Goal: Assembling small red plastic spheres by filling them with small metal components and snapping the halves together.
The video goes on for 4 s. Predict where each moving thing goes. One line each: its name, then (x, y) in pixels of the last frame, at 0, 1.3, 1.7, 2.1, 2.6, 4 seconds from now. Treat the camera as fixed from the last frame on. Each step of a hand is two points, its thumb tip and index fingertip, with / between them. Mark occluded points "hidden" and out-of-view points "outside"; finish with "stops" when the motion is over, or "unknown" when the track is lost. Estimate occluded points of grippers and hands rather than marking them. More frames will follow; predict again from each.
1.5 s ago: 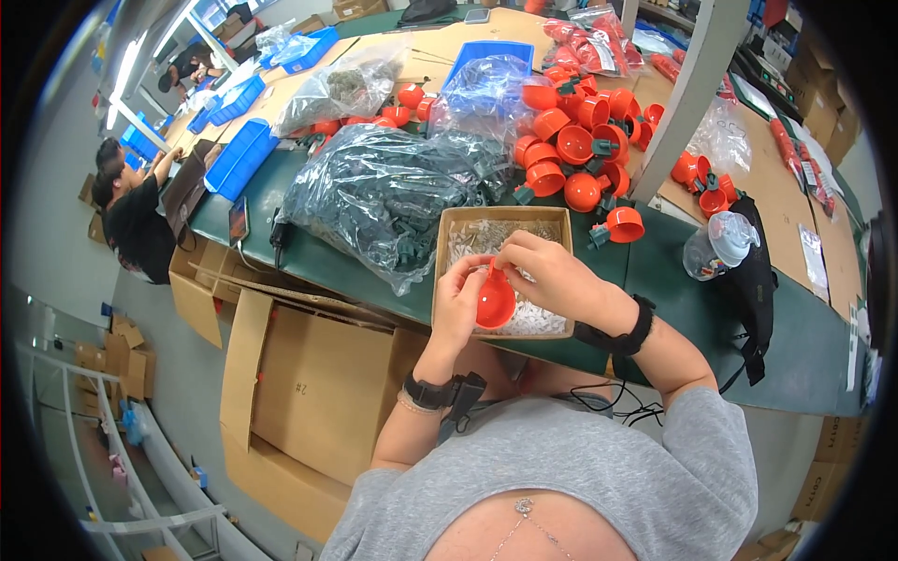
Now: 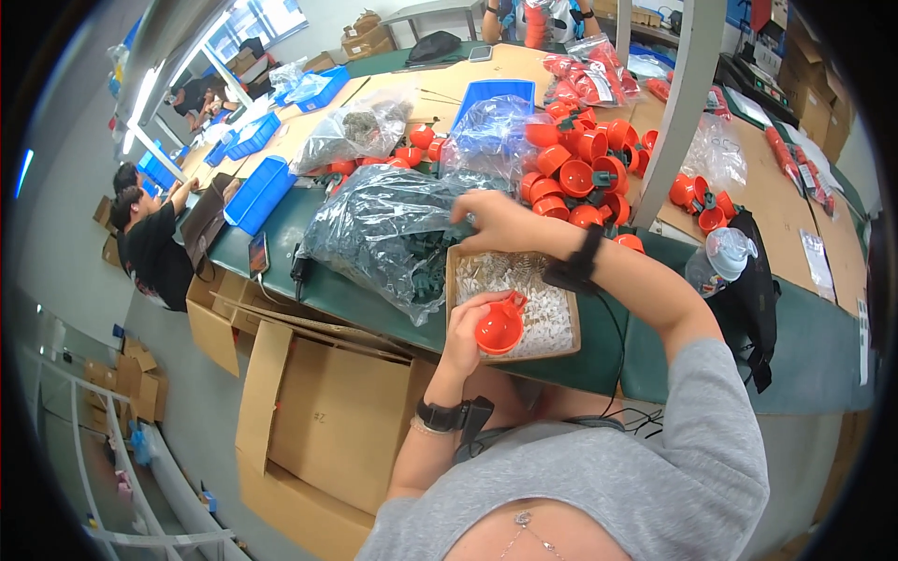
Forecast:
dark green plastic connector: hidden (519, 275) (515, 286) (514, 287) (511, 301) hidden
left hand: (483, 305)/(505, 294) (472, 304)/(498, 295) (472, 304)/(497, 297) (472, 304)/(497, 297) (471, 307)/(491, 301) (511, 337)/(485, 306)
right hand: (465, 244)/(460, 220) (530, 286)/(510, 260) (528, 298)/(508, 281) (527, 298)/(506, 281) (526, 308)/(504, 293) (525, 322)/(499, 313)

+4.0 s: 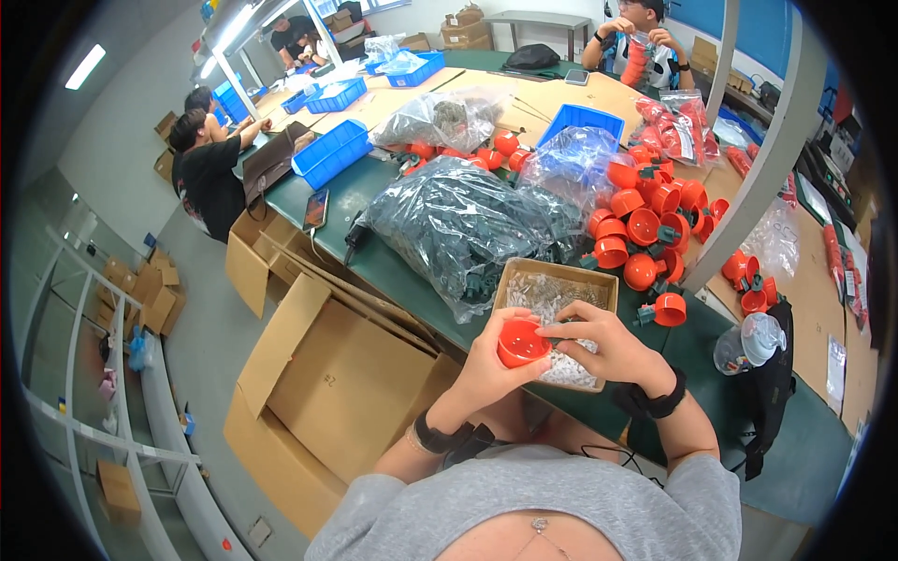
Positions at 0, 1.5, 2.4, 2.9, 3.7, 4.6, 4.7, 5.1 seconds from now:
red plastic cup: (522, 344) (628, 246) stops
red plastic cup: hidden hidden (295, 345) (311, 349) (505, 343) (532, 342) (531, 345) (544, 346)
left hand: (547, 359)/(531, 323) (280, 322)/(263, 318) (308, 348)/(282, 336) (280, 347)/(304, 338) (502, 318)/(517, 316) (528, 313)/(535, 307) (529, 315)/(535, 309) (542, 323)/(547, 310)
right hand: (563, 349)/(543, 334) (663, 260)/(661, 243) (568, 337)/(569, 326) (571, 351)/(571, 346) (573, 335)/(575, 329) (576, 320)/(573, 314) (572, 321)/(570, 316) (571, 327)/(568, 321)

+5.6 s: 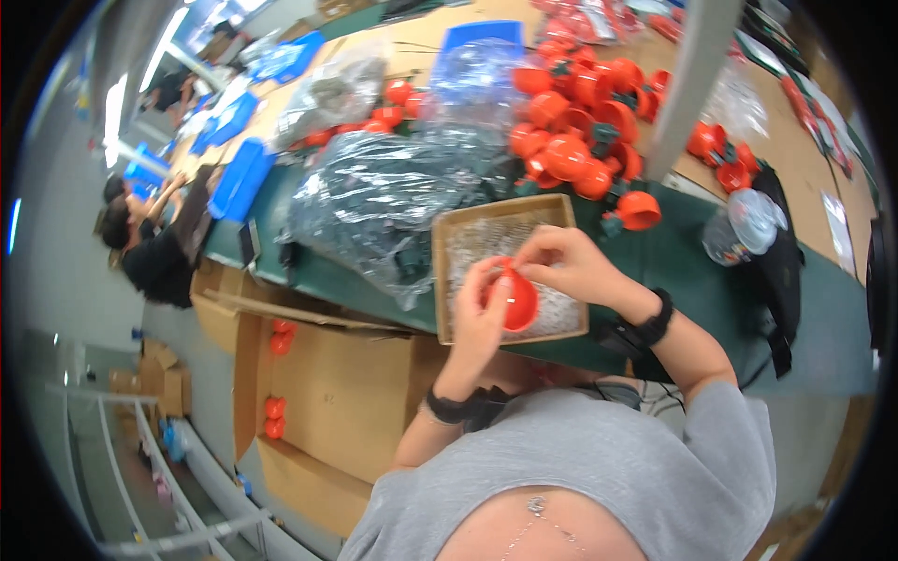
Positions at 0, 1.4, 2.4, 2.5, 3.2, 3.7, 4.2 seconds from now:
red plastic cup: (514, 300) (463, 307) (496, 332) (497, 329) (492, 309) (488, 307) (501, 312)
left hand: (505, 279)/(505, 260) (438, 270)/(446, 268) (509, 311)/(509, 301) (508, 305)/(509, 298) (490, 282)/(490, 267) (476, 272)/(479, 264) (490, 267)/(499, 266)
right hand: (524, 273)/(521, 267) (528, 274)/(520, 270) (428, 266)/(417, 259) (432, 261)/(421, 246) (491, 219)/(498, 225) (539, 266)/(529, 261) (528, 273)/(522, 261)

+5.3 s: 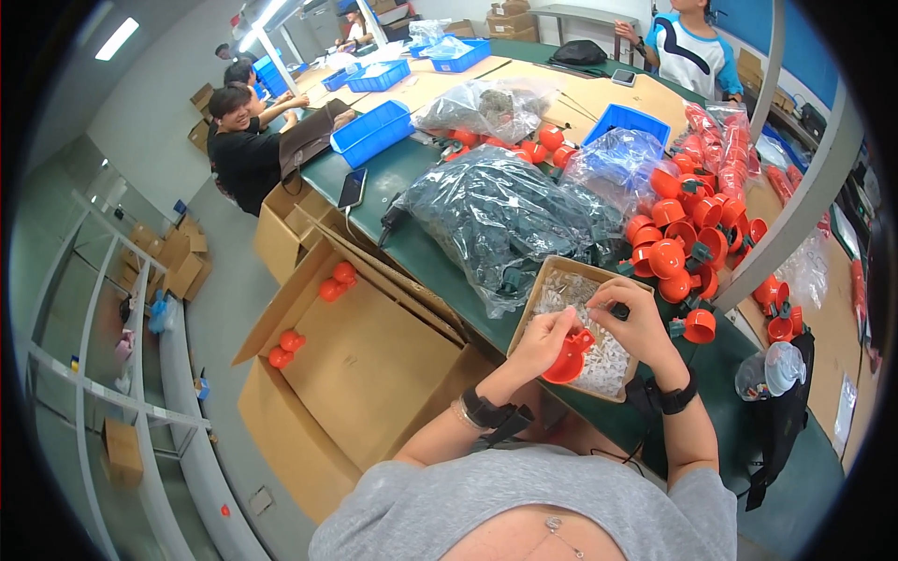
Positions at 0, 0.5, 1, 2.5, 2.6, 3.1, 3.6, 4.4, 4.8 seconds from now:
red plastic cup: (564, 359) (561, 343) (573, 341) (568, 334) (568, 333) (566, 335) (566, 337) (550, 335) (553, 333)
dark green plastic connector: (619, 310) (613, 319) (614, 323) (599, 309) (596, 312) (598, 313) (589, 326) hidden hidden
left hand: (571, 312)/(583, 333) (551, 317)/(566, 310) (573, 319)/(581, 314) (552, 300)/(576, 317) (552, 301)/(577, 317) (552, 300)/(577, 316) (555, 309)/(574, 318) (573, 338)/(558, 319) (569, 329)/(551, 316)
right hand: (597, 314)/(593, 303) (593, 317)/(592, 305) (597, 321)/(596, 313) (608, 323)/(589, 294) (606, 326)/(586, 299) (605, 327)/(586, 301) (601, 334)/(579, 312) (587, 349)/(576, 322) (593, 336)/(575, 316)

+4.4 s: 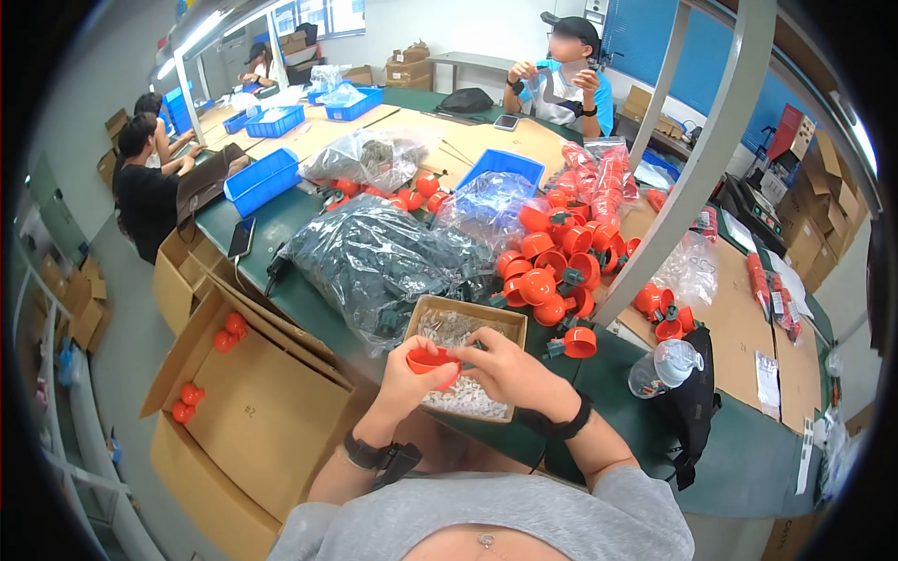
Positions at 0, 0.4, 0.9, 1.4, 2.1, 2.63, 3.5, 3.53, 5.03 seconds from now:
red plastic cup: (191, 394) (191, 394) (191, 394) (191, 394) (195, 391) (225, 401) (97, 453) (103, 446) hidden
left hand: (453, 368)/(438, 352) (447, 359)/(430, 350) (350, 368)/(362, 366) (292, 417)/(295, 417) (211, 401)/(189, 392) (238, 401)/(217, 391) (93, 462)/(95, 431) (96, 458)/(99, 423) unknown
right hand: (468, 377)/(454, 353) (471, 363)/(451, 347) (575, 239)/(579, 208) (490, 374)/(481, 360) (504, 377)/(503, 374) (510, 389)/(503, 382) (622, 343)/(620, 329) (617, 319)/(615, 304) (549, 306)/(546, 283)

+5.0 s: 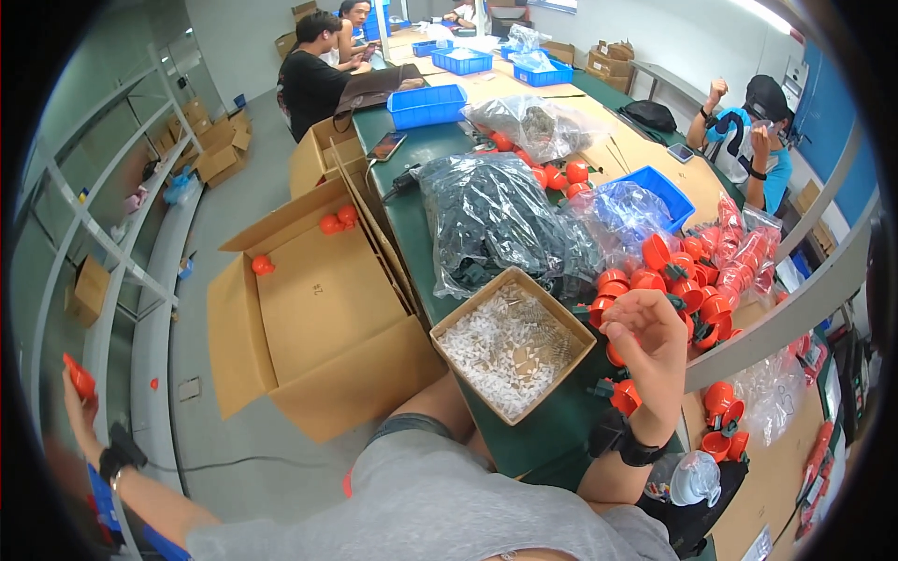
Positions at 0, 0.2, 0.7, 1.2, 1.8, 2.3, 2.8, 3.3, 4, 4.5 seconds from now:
red plastic cup: (80, 380) (61, 439) outside (50, 350) (387, 197) (452, 310) (499, 323) (495, 342) (494, 335) (493, 349)
left hand: (58, 372)/(71, 365) (58, 424)/(71, 431) outside (41, 358)/(54, 324) (376, 193)/(405, 182) (460, 273)/(479, 297) (512, 293)/(520, 303) (506, 315)/(513, 318) (502, 308)/(513, 311) (509, 320)/(516, 324)
right hand: (610, 329)/(619, 304) (610, 313)/(617, 289) (616, 286)/(615, 265) (572, 330)/(578, 307) (577, 330)/(581, 310) (524, 346)/(525, 344) (522, 358)/(522, 353) (514, 359)/(521, 356) (519, 355)/(522, 351) (532, 336)/(534, 335)

